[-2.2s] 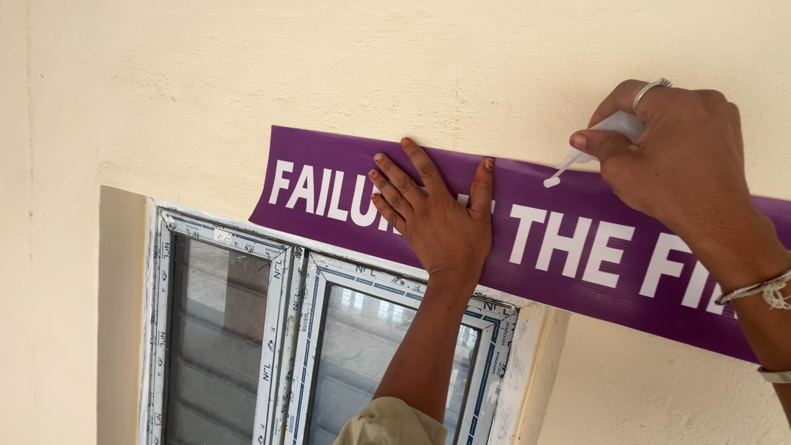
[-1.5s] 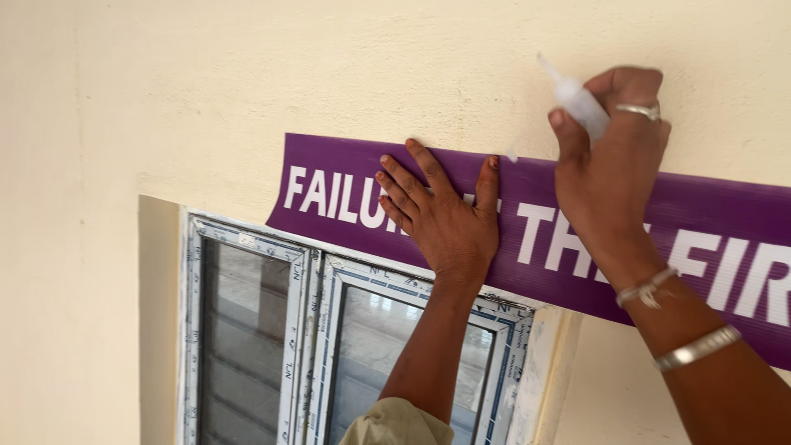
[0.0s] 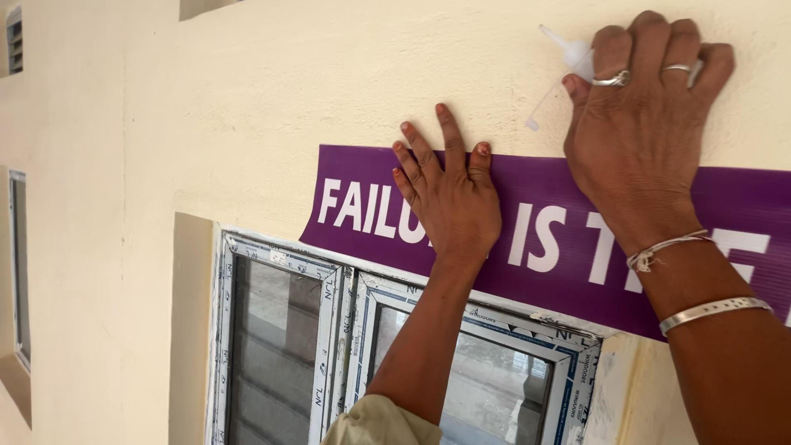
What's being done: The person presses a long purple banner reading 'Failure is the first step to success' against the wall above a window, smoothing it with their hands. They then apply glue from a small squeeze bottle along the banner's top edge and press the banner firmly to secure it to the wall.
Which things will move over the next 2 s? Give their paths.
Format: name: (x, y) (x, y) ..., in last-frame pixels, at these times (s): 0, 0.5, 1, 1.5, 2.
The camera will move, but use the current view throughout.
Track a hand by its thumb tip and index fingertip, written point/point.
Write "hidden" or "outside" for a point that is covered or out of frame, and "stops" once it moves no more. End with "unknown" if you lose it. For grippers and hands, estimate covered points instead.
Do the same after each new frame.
left hand: (484, 143)/(442, 107) (524, 155)/(446, 106) (515, 154)/(446, 108) (505, 153)/(446, 108) (503, 154)/(447, 110)

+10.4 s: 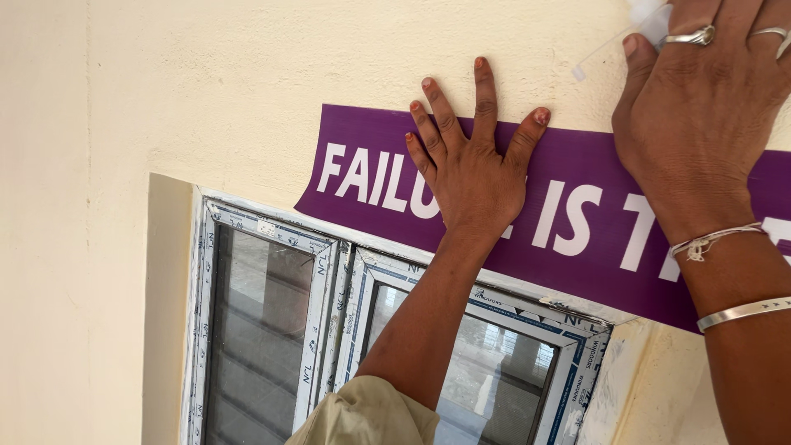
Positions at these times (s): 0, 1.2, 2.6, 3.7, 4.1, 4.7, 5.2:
purple banner with white lettering: (562, 218) (568, 216) (495, 207) (433, 201) (441, 196) (447, 197) (426, 199)
small white glue squeeze bottle: (651, 19) (653, 33) (585, 42) (431, 103) (319, 135) (333, 137) (361, 125)
left hand: (545, 123)/(484, 68) (570, 134)/(489, 67) (447, 134)/(400, 92) (355, 195)/(333, 157) (359, 190)/(335, 161) (362, 206)/(335, 167) (354, 206)/(329, 166)
right hand: (656, 73)/(696, 38) (661, 77)/(697, 54) (565, 62)/(602, 36) (407, 117)/(422, 88) (300, 144)/(313, 131) (322, 146)/(332, 136) (345, 135)/(360, 125)

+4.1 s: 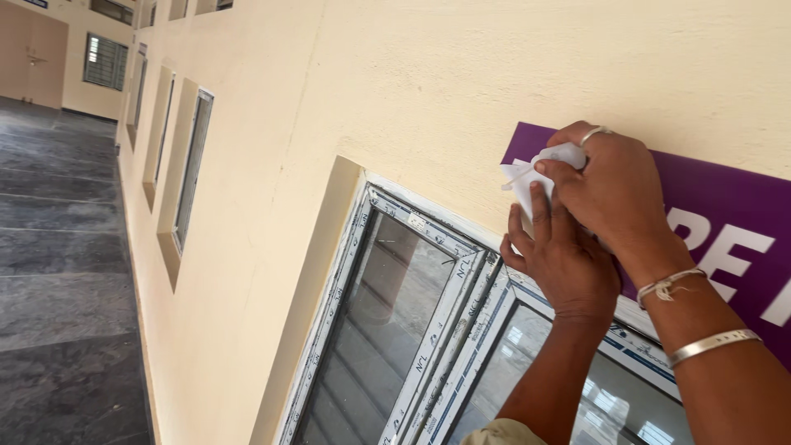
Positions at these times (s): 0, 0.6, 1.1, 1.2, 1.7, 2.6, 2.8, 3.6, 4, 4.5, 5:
purple banner with white lettering: (686, 241) (689, 243) (662, 240) (647, 240) (701, 255) (706, 250) (724, 256) (725, 255) (710, 254) stops
small white glue squeeze bottle: (562, 157) (570, 161) (610, 155) (660, 147) outside outside outside outside outside outside outside
left hand: (584, 214)/(564, 183) (576, 230)/(560, 188) (571, 228)/(554, 186) (571, 227)/(545, 183) (603, 192)/(594, 133) (576, 158)/(542, 112) (573, 161)/(542, 114) (551, 166)/(524, 124) (516, 170)/(482, 142) (510, 170)/(461, 150) (527, 174)/(471, 144)
right hand: (543, 163)/(554, 153) (558, 167)/(567, 159) (591, 162)/(606, 155) (634, 152)/(657, 137) outside outside outside outside outside outside outside

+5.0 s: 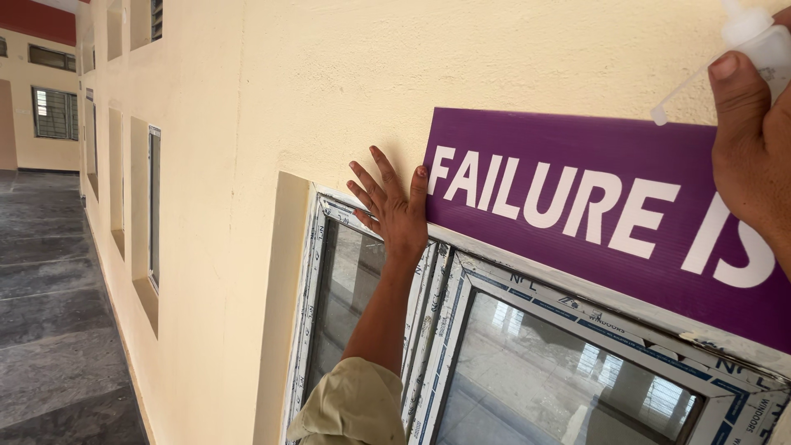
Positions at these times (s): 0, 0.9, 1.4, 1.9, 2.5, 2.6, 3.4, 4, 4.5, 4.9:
small white glue squeeze bottle: (761, 44) (750, 56) (761, 64) (752, 60) (756, 73) (750, 68) (741, 65) (737, 79) (731, 71) (728, 66)
left hand: (424, 161)/(371, 139) (408, 159)/(374, 142) (420, 135)/(381, 128) (427, 128)/(395, 100) (434, 133)/(402, 103) (435, 132)/(402, 103) (441, 136)/(399, 107) stops
right hand: (724, 74)/(745, 53) (724, 95)/(753, 71) (743, 102)/(774, 72) (731, 96)/(770, 60) (721, 98)/(763, 64) (725, 100)/(779, 59) (709, 95)/(762, 47) (706, 106)/(746, 73) (718, 112)/(764, 69) (723, 111)/(763, 75)

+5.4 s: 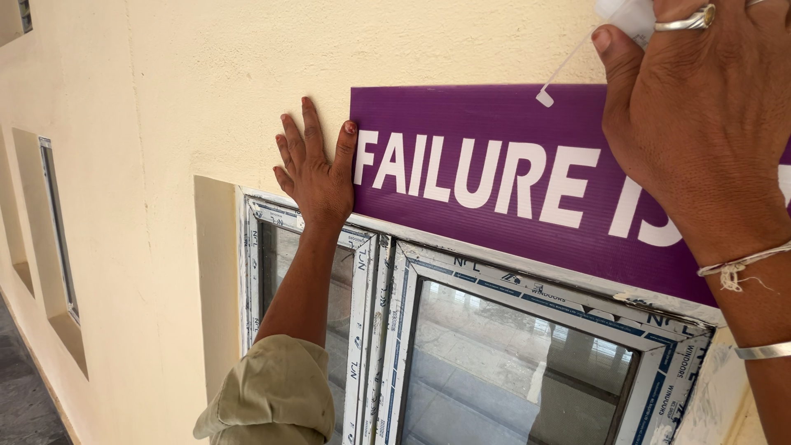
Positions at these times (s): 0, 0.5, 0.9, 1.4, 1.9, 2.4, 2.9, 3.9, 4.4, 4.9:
small white glue squeeze bottle: (630, 16) (630, 26) (630, 32) (631, 48) hidden hidden hidden hidden (629, 47) (624, 25)
right hand: (628, 69)/(661, 29) (608, 63)/(647, 18) (609, 73)/(655, 48) (608, 65)/(626, 48) (610, 74)/(615, 66) (608, 72)/(615, 65) (606, 71)/(614, 64) (604, 66)/(614, 62) (598, 55)/(617, 47) (608, 64)/(634, 27)

